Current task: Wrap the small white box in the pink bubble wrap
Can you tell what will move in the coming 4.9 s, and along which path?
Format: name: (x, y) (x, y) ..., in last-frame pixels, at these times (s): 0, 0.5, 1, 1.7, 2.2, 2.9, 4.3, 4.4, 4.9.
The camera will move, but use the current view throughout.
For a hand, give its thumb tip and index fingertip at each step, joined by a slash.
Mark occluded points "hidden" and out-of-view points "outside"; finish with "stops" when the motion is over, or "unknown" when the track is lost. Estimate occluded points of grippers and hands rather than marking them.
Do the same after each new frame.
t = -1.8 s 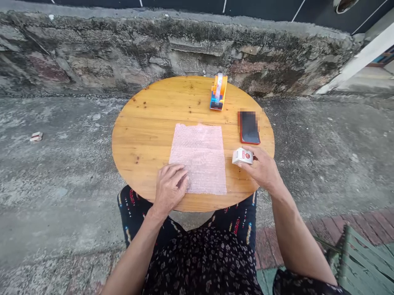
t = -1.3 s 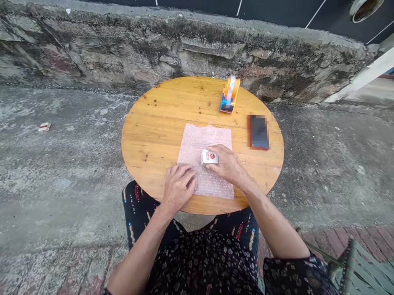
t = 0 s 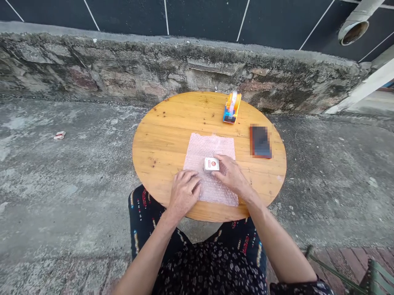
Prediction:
pink bubble wrap sheet: (211, 169) (211, 169) (211, 169) (211, 169) (211, 169) (210, 166) (213, 157) (213, 157) (213, 161)
left hand: (198, 183)/(203, 180) (199, 183)/(203, 181) (191, 179)/(195, 178) (179, 177)/(182, 177) (180, 177)/(183, 177) (181, 178)/(185, 177) (209, 162)/(212, 162) (210, 164)/(212, 163) (208, 181)/(210, 182)
right hand: (215, 172)/(212, 156) (214, 172)/(212, 158) (245, 188)/(245, 178) (248, 191)/(244, 185) (244, 204)/(241, 199) (224, 202)/(220, 202) (226, 162)/(226, 166) (228, 161)/(228, 166) (215, 174)/(208, 160)

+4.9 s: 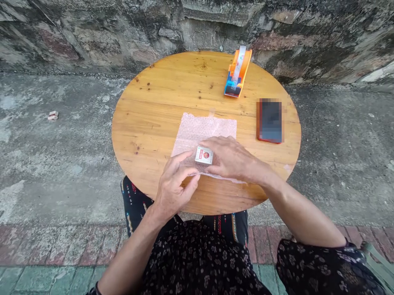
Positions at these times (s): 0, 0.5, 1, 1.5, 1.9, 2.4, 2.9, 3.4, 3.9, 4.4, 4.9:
small white box with red logo: (204, 156) (205, 153) (208, 155) (208, 155) (208, 155) (208, 155) (208, 165) stops
left hand: (196, 174)/(198, 175) (193, 179)/(196, 180) (201, 150)/(202, 150) (201, 151)/(202, 152) (199, 156)/(200, 157) (200, 155)/(201, 156) (202, 154)/(205, 148) (204, 156)/(207, 149) (164, 171)/(160, 162) (182, 165)/(183, 166) (193, 158)/(187, 159)
right hand: (207, 164)/(199, 147) (208, 158)/(199, 142) (224, 152)/(221, 139) (224, 151)/(221, 142) (224, 153)/(221, 144) (226, 149)/(226, 141) (210, 163)/(209, 144) (209, 167)/(205, 159) (206, 170)/(205, 167) stops

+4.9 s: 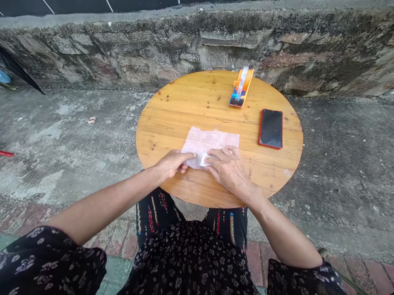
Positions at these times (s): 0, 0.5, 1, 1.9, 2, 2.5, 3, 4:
left hand: (198, 155)/(192, 156) (195, 157)/(192, 158) (199, 159)/(197, 159) (204, 156)/(201, 155) (203, 155)/(201, 154) (204, 158)/(204, 161) (207, 161)/(208, 165) (206, 166)/(211, 166)
right hand: (207, 166)/(207, 164) (207, 166)/(206, 164) (205, 166)/(206, 164) (205, 165)/(205, 164) (205, 165)/(205, 164) (206, 166)/(206, 164) (213, 163)/(206, 143) (214, 171)/(215, 160)

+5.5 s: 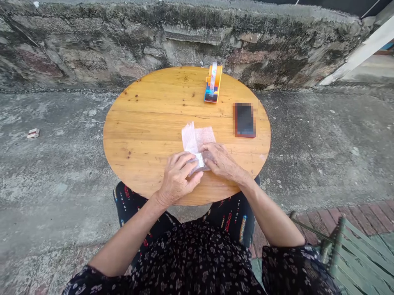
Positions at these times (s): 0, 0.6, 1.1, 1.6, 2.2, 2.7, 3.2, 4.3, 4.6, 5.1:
right hand: (208, 159)/(200, 153) (207, 155)/(201, 148) (208, 157)/(201, 149) (223, 159)/(222, 158) (221, 159)/(222, 158) (219, 164)/(222, 168) (220, 163)/(222, 162) (209, 159)/(210, 162) (206, 158)/(206, 163) (204, 157)/(203, 163)

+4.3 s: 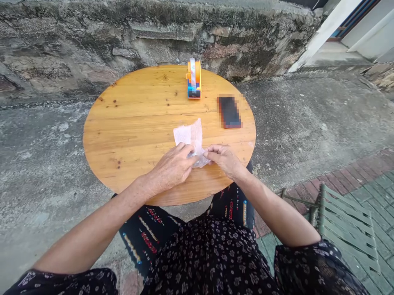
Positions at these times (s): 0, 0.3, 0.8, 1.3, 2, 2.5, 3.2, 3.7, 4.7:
left hand: (189, 163)/(197, 162) (190, 163)/(197, 157) (192, 163)/(195, 163) (188, 165)/(195, 162) (188, 164)/(192, 165) (191, 161)/(190, 167) (193, 161)/(191, 147) (193, 161)/(193, 144) (192, 161)/(189, 137)
right hand: (204, 153)/(204, 156) (200, 153)/(201, 158) (198, 152)/(198, 158) (199, 157)/(192, 163) (193, 163)/(192, 164) (197, 163)/(191, 162) (198, 161)/(193, 151) (198, 161)/(188, 147) (197, 160)/(185, 143)

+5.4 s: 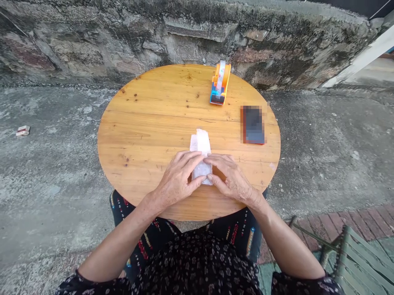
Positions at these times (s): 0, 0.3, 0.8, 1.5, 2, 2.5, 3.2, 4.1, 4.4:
left hand: (206, 176)/(207, 158) (205, 176)/(207, 162) (206, 177)/(210, 161) (204, 175)/(208, 161) (203, 175)/(208, 160) (203, 173)/(210, 161) (194, 151)/(196, 151) (195, 152)/(192, 157) (195, 152)/(194, 153)

